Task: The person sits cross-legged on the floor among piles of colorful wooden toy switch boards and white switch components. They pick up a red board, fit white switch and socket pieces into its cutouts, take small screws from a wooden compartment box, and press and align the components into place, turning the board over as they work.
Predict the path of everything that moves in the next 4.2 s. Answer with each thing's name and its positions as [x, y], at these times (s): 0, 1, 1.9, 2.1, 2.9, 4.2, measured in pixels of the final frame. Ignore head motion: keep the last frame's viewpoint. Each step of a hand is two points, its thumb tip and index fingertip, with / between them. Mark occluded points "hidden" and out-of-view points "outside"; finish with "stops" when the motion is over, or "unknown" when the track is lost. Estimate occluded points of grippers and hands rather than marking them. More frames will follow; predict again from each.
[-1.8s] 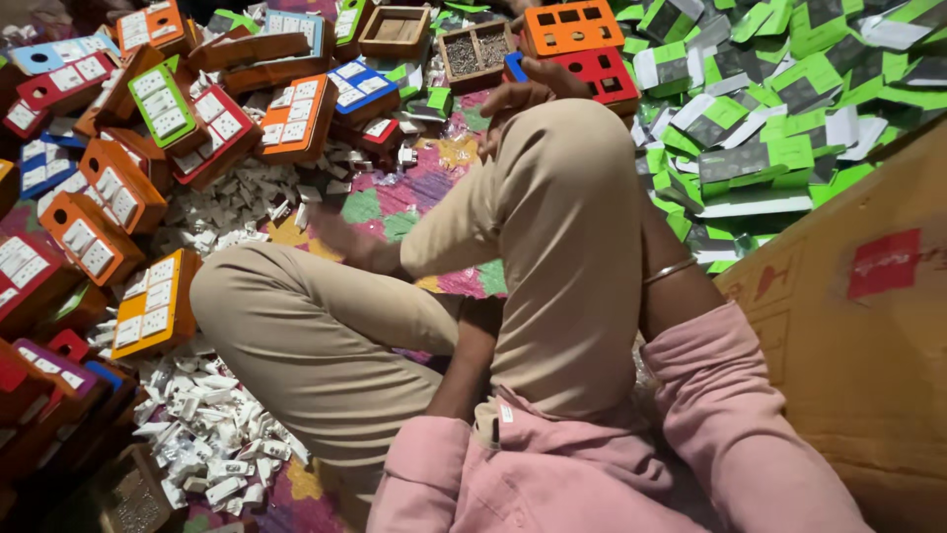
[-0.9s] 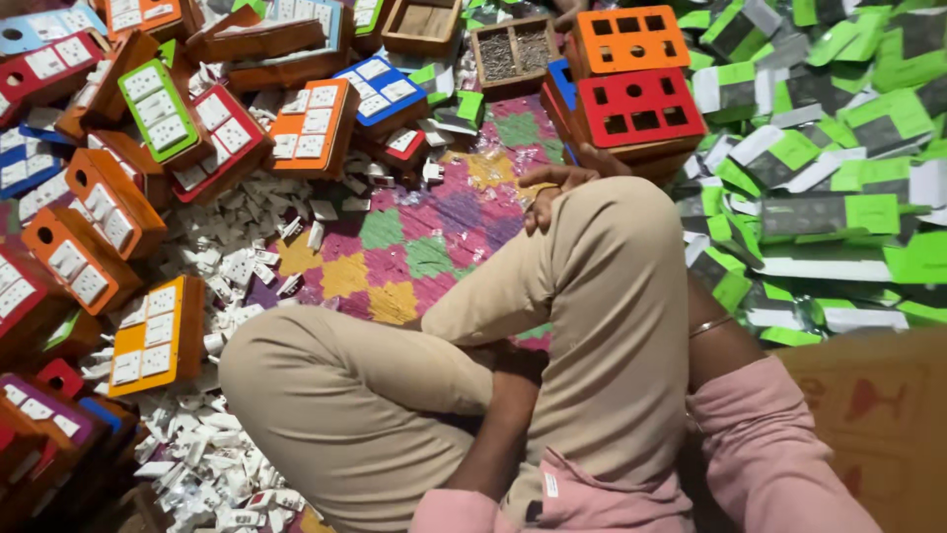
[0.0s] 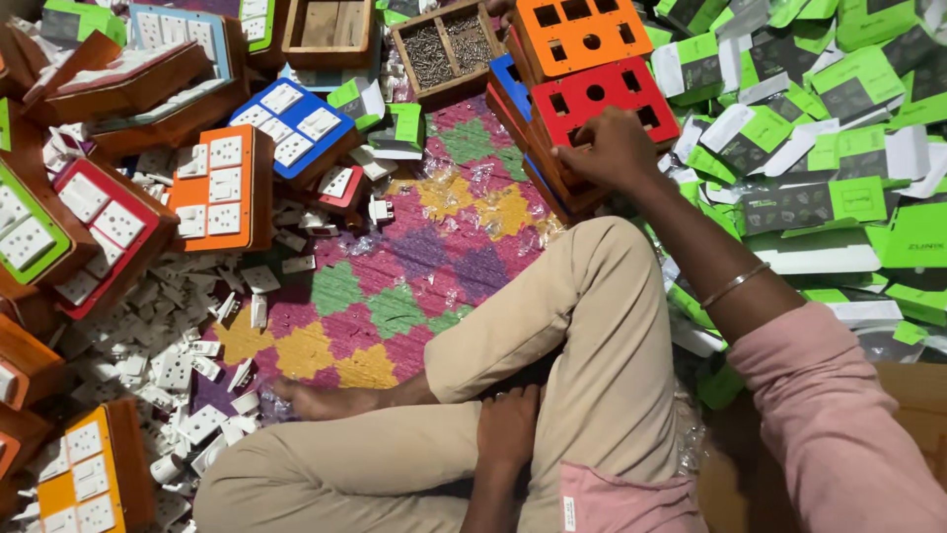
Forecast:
red faceplate with cutouts: [604, 105] [603, 99] [410, 209] [408, 249] [408, 251] [405, 288]
open wooden switchboard box: [580, 139] [580, 127] [432, 220] [429, 255] [423, 266] [420, 304]
left hand: [530, 403]/[529, 397] [531, 392]/[526, 390] [384, 303]/[362, 286] [386, 281]/[365, 287] [395, 290]/[377, 272] [389, 323]/[349, 313]
right hand: [555, 154]/[581, 144] [547, 157]/[578, 142] [408, 277]/[427, 260] [404, 308]/[409, 299] [442, 239]/[459, 222] [452, 278]/[459, 264]

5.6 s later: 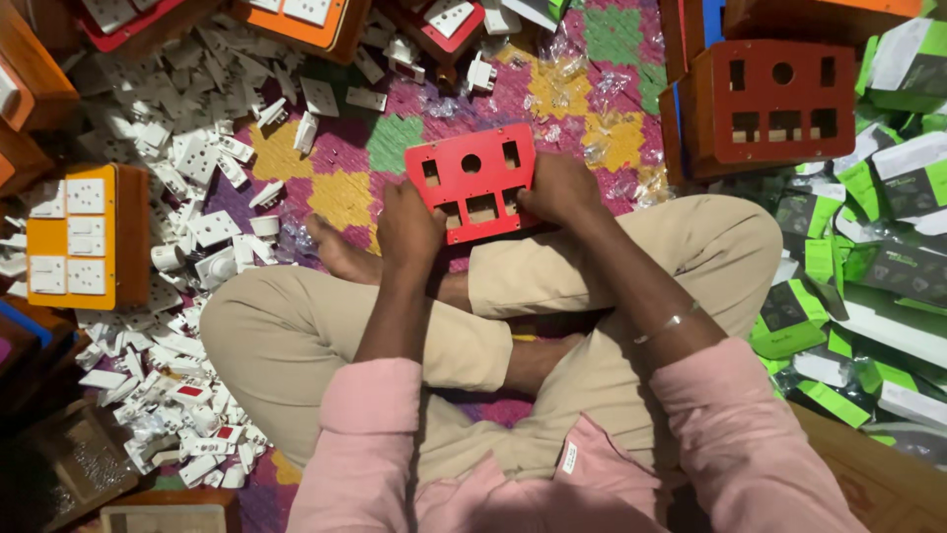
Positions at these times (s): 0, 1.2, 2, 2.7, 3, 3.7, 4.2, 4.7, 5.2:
red faceplate with cutouts: [473, 182] [471, 163] [476, 173] [466, 56] [472, 65] [486, 87] [493, 98] [507, 140] [529, 217]
white rocker switch: hidden hidden hidden hidden hidden [243, 119] [510, 103] [546, 135] [518, 185]
left hand: [440, 211]/[413, 187] [439, 186]/[409, 155] [443, 197]/[414, 175] [383, 80]/[391, 61] [164, 363]/[159, 355] [382, 265]/[376, 246] [425, 150]/[437, 136] [429, 158]/[448, 136] [503, 200]/[513, 180]
right hand: [522, 194]/[535, 176] [521, 171]/[537, 152] [522, 179]/[536, 157] [611, 67]/[610, 70] [418, 115]/[420, 105] [267, 126]/[254, 107] [536, 125]/[535, 88] [580, 141]/[575, 119] [543, 177]/[533, 155]

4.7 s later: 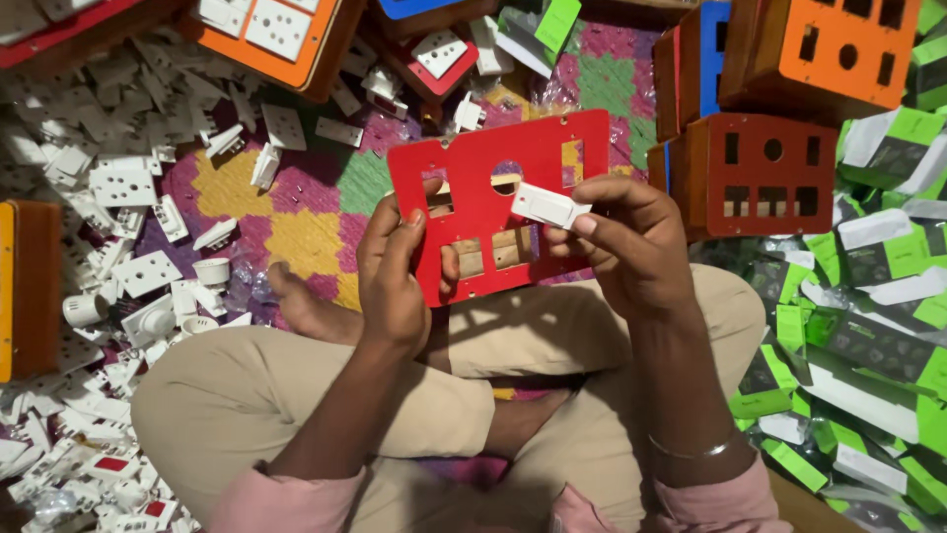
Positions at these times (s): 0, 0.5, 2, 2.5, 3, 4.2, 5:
red faceplate with cutouts: [503, 204] [523, 289] [512, 270] [494, 251] [496, 249] [493, 274] [504, 266]
white rocker switch: [549, 207] [515, 259] [464, 232] [436, 230] [445, 222] [486, 239] [457, 229]
left hand: [416, 220]/[437, 194] [496, 270]/[506, 244] [462, 244]/[466, 225] [437, 242]/[440, 228] [445, 237]/[448, 219] [487, 258]/[481, 222] [457, 246]/[461, 228]
right hand: [586, 219]/[581, 194] [542, 252]/[534, 228] [568, 176]/[574, 168] unknown

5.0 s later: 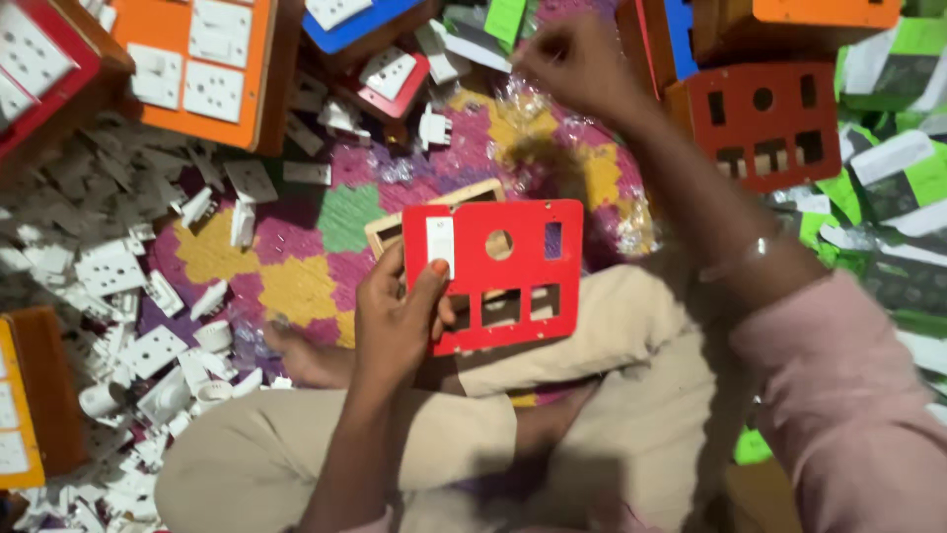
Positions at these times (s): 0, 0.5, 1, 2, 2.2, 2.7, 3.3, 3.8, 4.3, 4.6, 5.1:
red faceplate with cutouts: [496, 274] [496, 269] [490, 262] [480, 251] [478, 250] [489, 258] [485, 252] [476, 257] [470, 257] [470, 255] [484, 249]
white rocker switch: [441, 246] [436, 253] [429, 248] [420, 236] [413, 233] [433, 239] [432, 235] [419, 241] [419, 240] [419, 237] [412, 235]
left hand: [443, 264]/[445, 243] [428, 274]/[433, 243] [424, 268]/[427, 240] [417, 260]/[421, 234] [408, 256]/[417, 235] [426, 262]/[432, 236] [425, 263]/[428, 233] [411, 259]/[418, 229] [411, 260]/[421, 238] [412, 259]/[418, 242] [403, 255]/[406, 235]

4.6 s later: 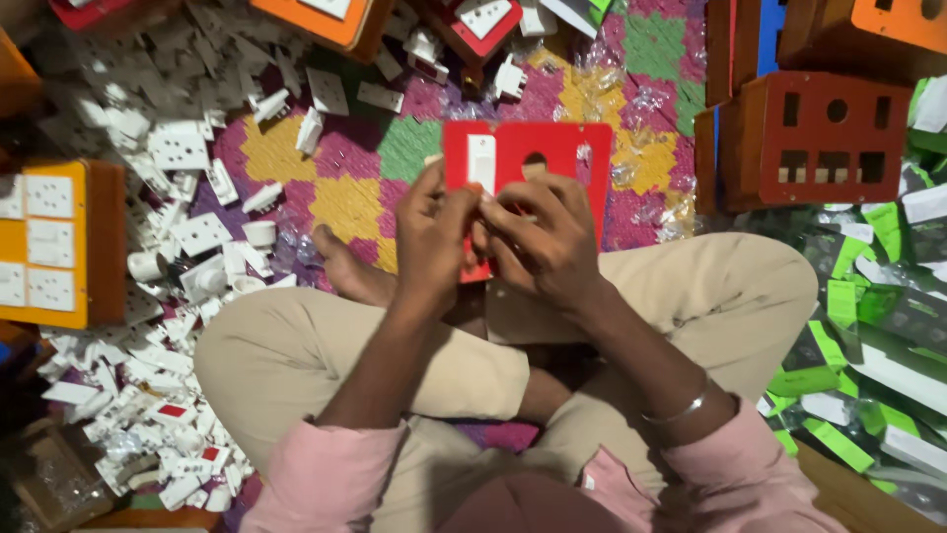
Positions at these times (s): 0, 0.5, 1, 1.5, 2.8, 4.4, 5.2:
red faceplate with cutouts: [525, 194] [540, 190] [614, 212] [622, 224] [517, 113] [372, 193] [369, 115]
white rocker switch: [481, 166] [475, 162] [532, 197] [540, 214] [497, 193] [408, 264] [402, 199]
left hand: [470, 185]/[479, 171] [465, 176]/[469, 161] [540, 339]/[566, 233] [522, 264]/[552, 236] [486, 190]/[477, 178] [413, 263]/[434, 247] [390, 210]/[364, 178]
right hand: [497, 237]/[487, 206] [632, 121]/[630, 117] [692, 128]/[674, 147] [678, 130]/[658, 148] [660, 101]/[602, 118] unknown

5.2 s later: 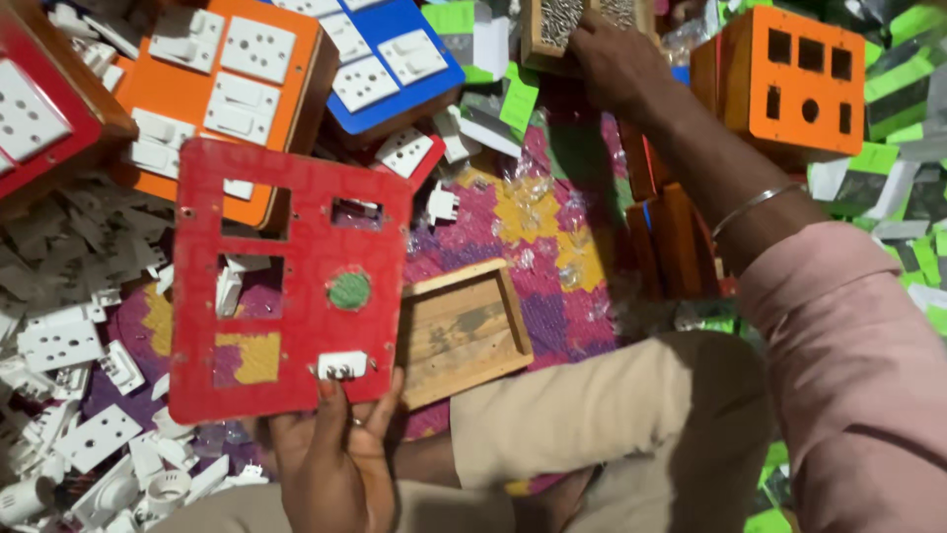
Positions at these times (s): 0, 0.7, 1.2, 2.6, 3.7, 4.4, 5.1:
red faceplate with cutouts: [291, 281] [281, 262] [305, 255] [342, 227] [411, 234] [414, 228] [414, 237]
white rocker switch: [342, 366] [333, 362] [345, 360] [366, 297] [425, 306] [423, 307] [422, 315]
wooden two-compartment screw box: [587, 27] [578, 178] [570, 209] [573, 221] stops
left hand: [329, 387]/[294, 349] [317, 389]/[291, 346] [327, 389]/[299, 340] [353, 320]/[328, 281] [414, 317]/[402, 293] [418, 314]/[390, 286] [414, 322]/[388, 288]
right hand: [587, 65]/[580, 48] [574, 238]/[578, 216] [568, 238]/[565, 224] [558, 177]/[572, 168] [460, 350]/[457, 331] [452, 328]/[450, 307] [450, 353]/[452, 331]

